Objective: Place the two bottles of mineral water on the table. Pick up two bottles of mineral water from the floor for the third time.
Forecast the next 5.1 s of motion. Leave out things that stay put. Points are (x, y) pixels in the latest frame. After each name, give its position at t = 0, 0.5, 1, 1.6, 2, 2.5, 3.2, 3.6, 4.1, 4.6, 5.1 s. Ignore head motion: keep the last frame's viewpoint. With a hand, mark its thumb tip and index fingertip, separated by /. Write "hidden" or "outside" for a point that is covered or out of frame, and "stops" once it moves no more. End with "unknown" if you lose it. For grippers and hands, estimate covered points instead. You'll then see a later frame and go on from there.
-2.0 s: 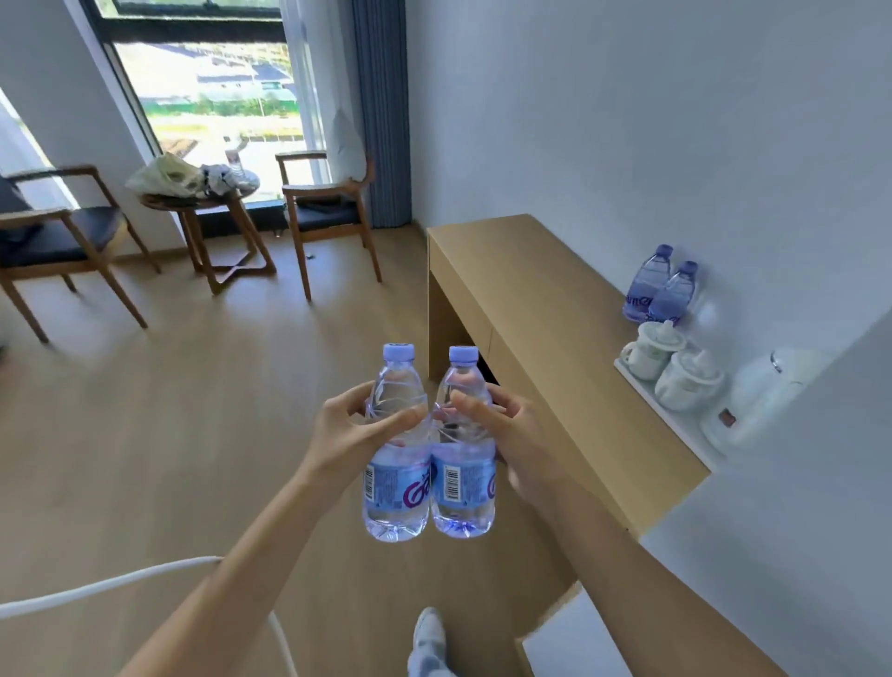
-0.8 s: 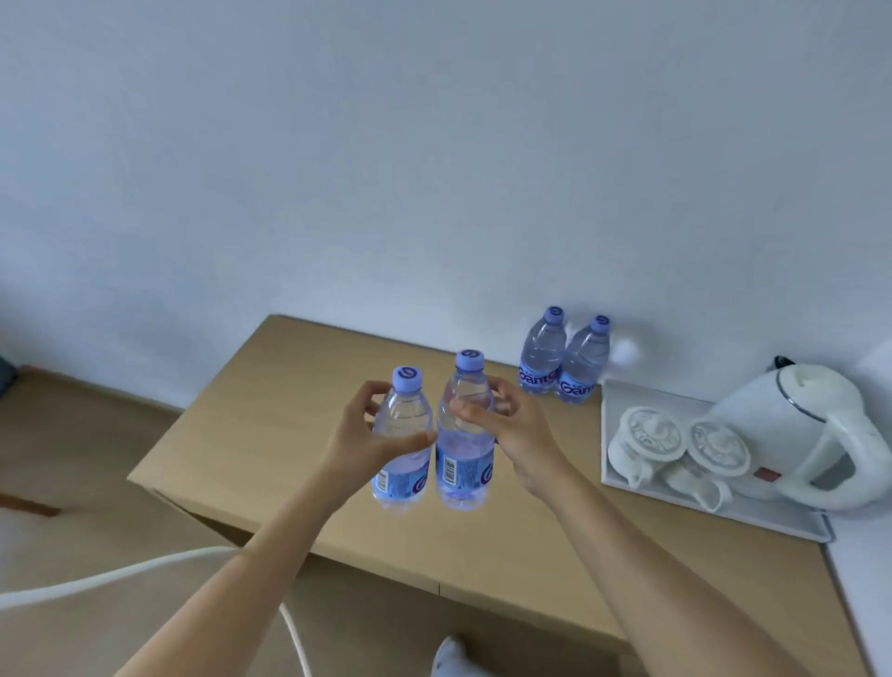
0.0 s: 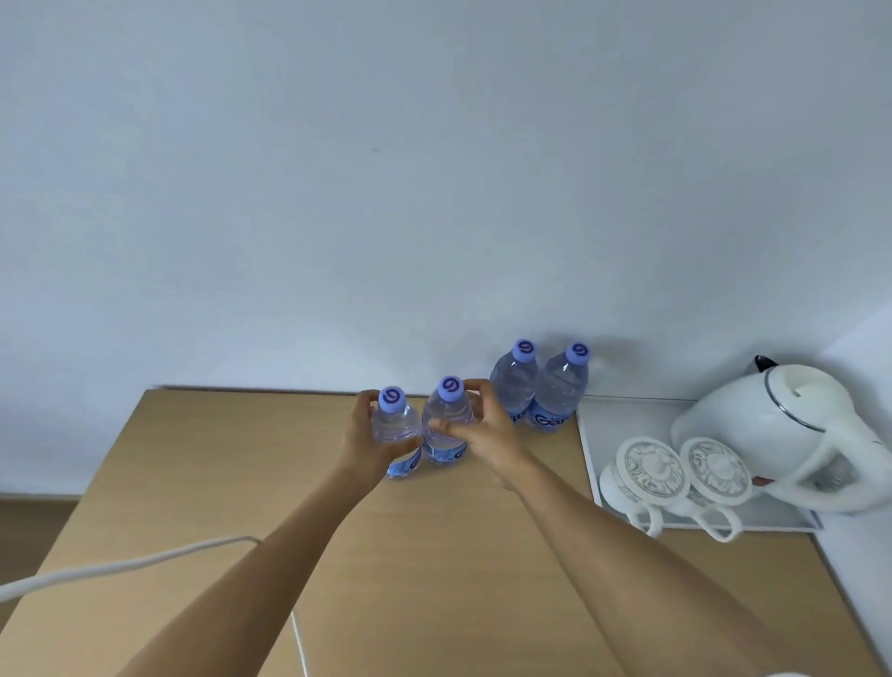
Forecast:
water bottle with blue cap: (396, 433) (394, 385) (396, 378) (396, 381) (396, 381) (396, 381) hidden hidden hidden hidden hidden
water bottle with blue cap: (447, 422) (442, 392) (444, 385) (443, 384) (443, 384) (443, 384) hidden hidden hidden hidden hidden
left hand: (417, 443)/(393, 407) (416, 393)/(390, 358) (416, 383)/(392, 346) (412, 431)/(369, 393) (487, 525)/(450, 470) outside outside outside outside outside outside
right hand: (431, 419)/(453, 388) (424, 392)/(449, 364) (428, 385)/(447, 355) (440, 420)/(476, 376) (518, 514)/(545, 472) outside unknown

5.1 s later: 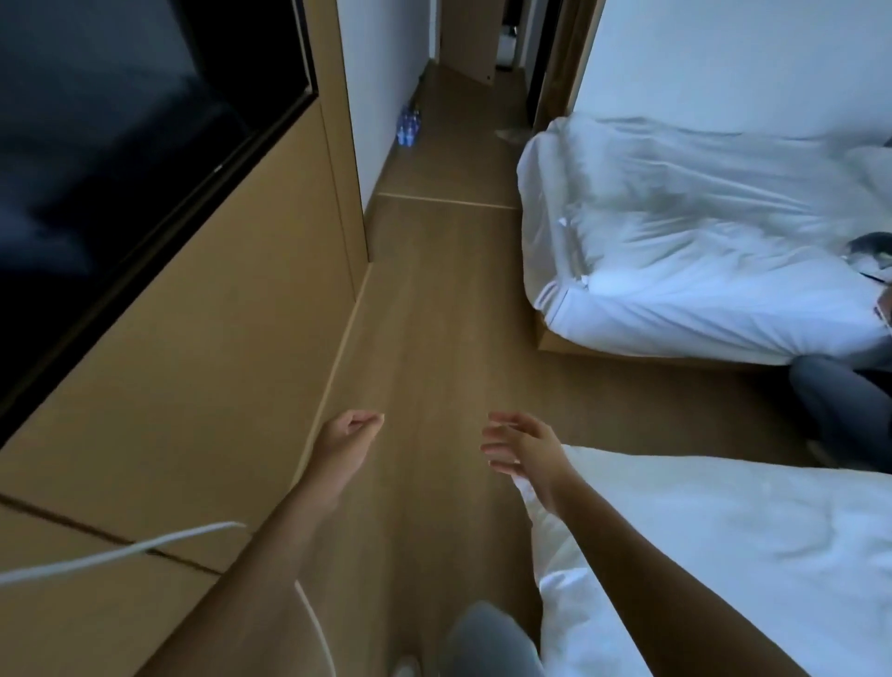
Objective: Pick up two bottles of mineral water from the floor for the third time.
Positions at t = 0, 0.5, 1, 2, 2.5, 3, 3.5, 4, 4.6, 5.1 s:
left hand: (380, 419)/(381, 421) (451, 210)/(450, 218) (446, 123)/(447, 131) (450, 47)/(451, 47) (448, 21)/(449, 25) (443, 7)/(443, 10) (423, 11)/(423, 15) (416, 34)/(418, 33) (414, 98)/(413, 104) (420, 120)/(410, 122)
right hand: (498, 430)/(489, 421) (515, 212)/(511, 210) (491, 123)/(490, 126) (479, 52)/(478, 54) (473, 32)/(472, 32) (464, 14)/(464, 13) (437, 10)/(436, 13) (423, 25)/(421, 27) (416, 89)/(415, 95) (419, 105)/(413, 115)

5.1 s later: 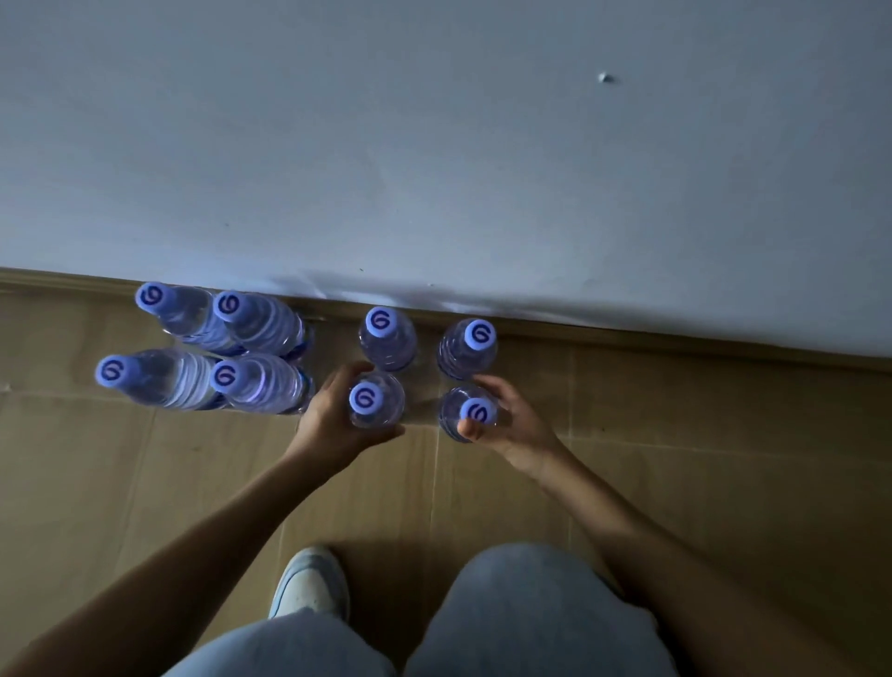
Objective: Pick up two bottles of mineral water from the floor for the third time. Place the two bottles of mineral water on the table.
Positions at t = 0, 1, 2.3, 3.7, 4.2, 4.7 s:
water bottle with blue cap: (468, 410) (581, 405) hidden hidden hidden hidden

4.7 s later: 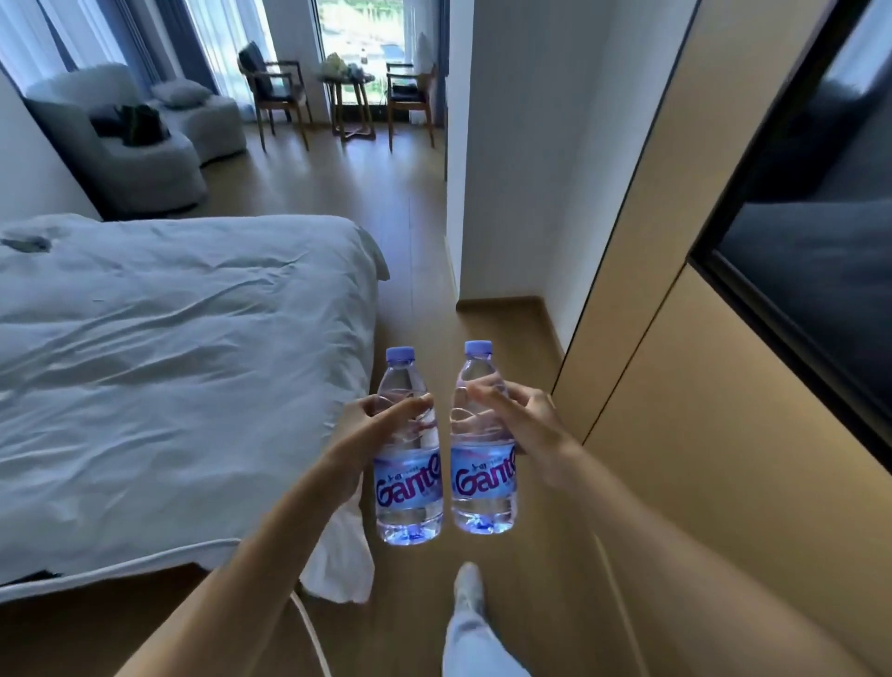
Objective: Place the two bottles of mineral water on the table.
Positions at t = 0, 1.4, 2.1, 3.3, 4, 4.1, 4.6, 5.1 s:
water bottle with blue cap: (407, 451) (384, 101) (380, 58) (454, 46) (490, 64) stops
water bottle with blue cap: (482, 441) (403, 101) (395, 63) (459, 47) (493, 64) stops
left hand: (430, 404)/(426, 407) (392, 93)/(389, 102) (388, 55)/(386, 62) (458, 51)/(459, 53) (490, 73)/(494, 70) (492, 73)/(496, 69) (493, 71)/(501, 70) (476, 71)/(483, 74)
right hand: (469, 390)/(468, 395) (399, 88)/(399, 96) (392, 56)/(395, 62) (460, 50)/(464, 51) (491, 68)/(500, 69) (493, 68)/(501, 70) (494, 68)/(504, 70) (477, 73)/(484, 77)

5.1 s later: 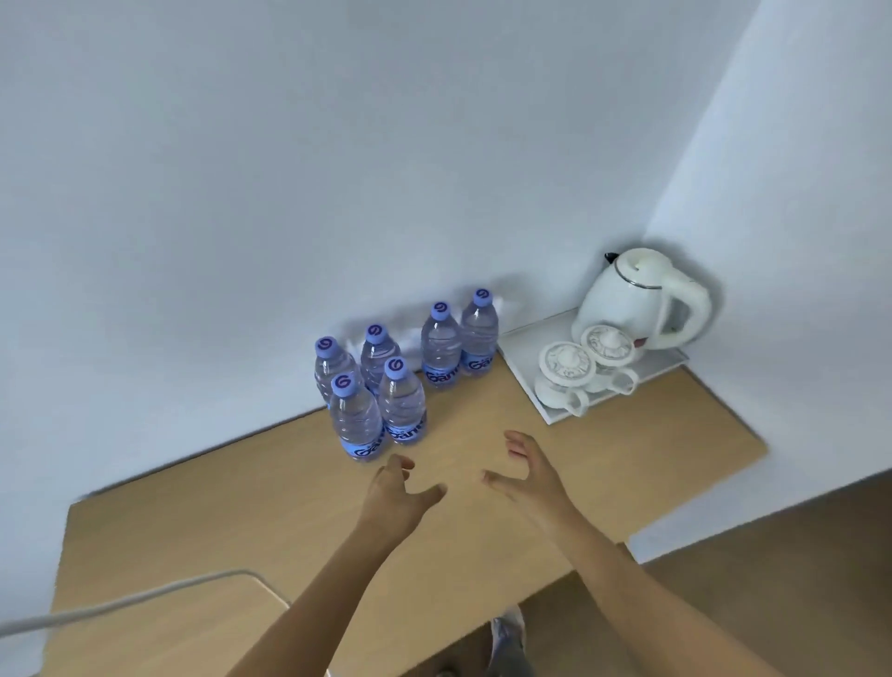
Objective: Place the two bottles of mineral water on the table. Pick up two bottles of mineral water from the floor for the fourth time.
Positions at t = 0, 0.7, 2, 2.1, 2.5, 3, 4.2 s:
left hand: (444, 483)/(414, 464) outside outside outside outside outside outside
right hand: (476, 474)/(499, 432) outside outside outside outside outside outside

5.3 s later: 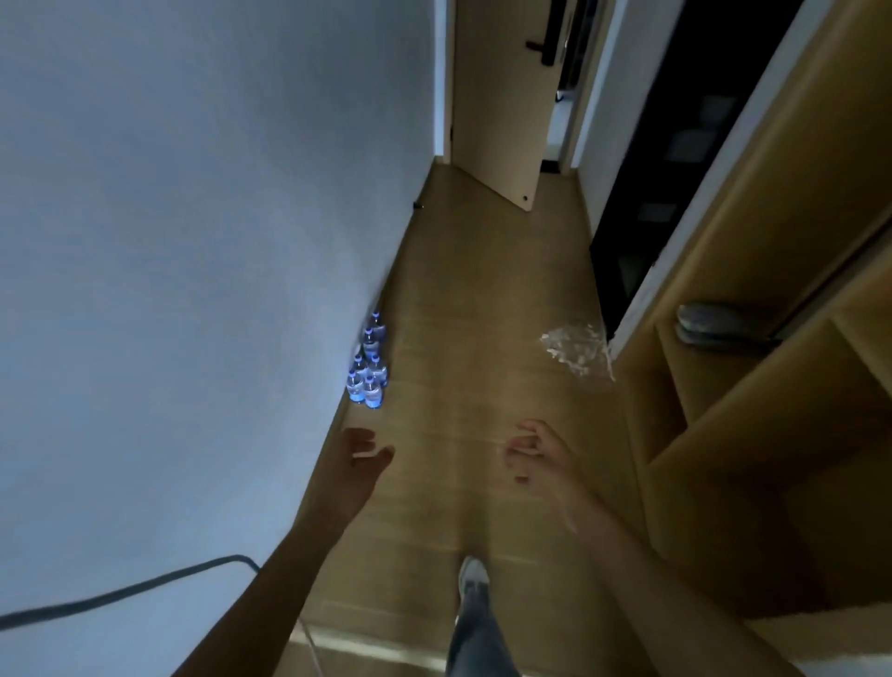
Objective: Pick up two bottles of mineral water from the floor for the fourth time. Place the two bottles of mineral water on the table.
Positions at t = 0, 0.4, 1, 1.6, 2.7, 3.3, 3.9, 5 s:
water bottle with blue cap: (374, 392) (374, 392) (374, 392) (374, 392) (373, 392) (360, 329) (376, 256) outside
water bottle with blue cap: (379, 373) (379, 373) (379, 373) (379, 373) (379, 369) (368, 311) (358, 218) outside
left hand: (391, 447)/(376, 439) (406, 287)/(394, 286) (357, 228)/(347, 235) (359, 294)/(353, 306) (381, 380)/(367, 384) (364, 310)/(351, 314) (371, 217)/(359, 232) unknown
right hand: (500, 455)/(511, 430) (468, 278)/(473, 266) (389, 215)/(387, 210) (370, 257)/(364, 259) (387, 372)/(374, 367) (376, 309)/(360, 306) (363, 201)/(346, 216) unknown

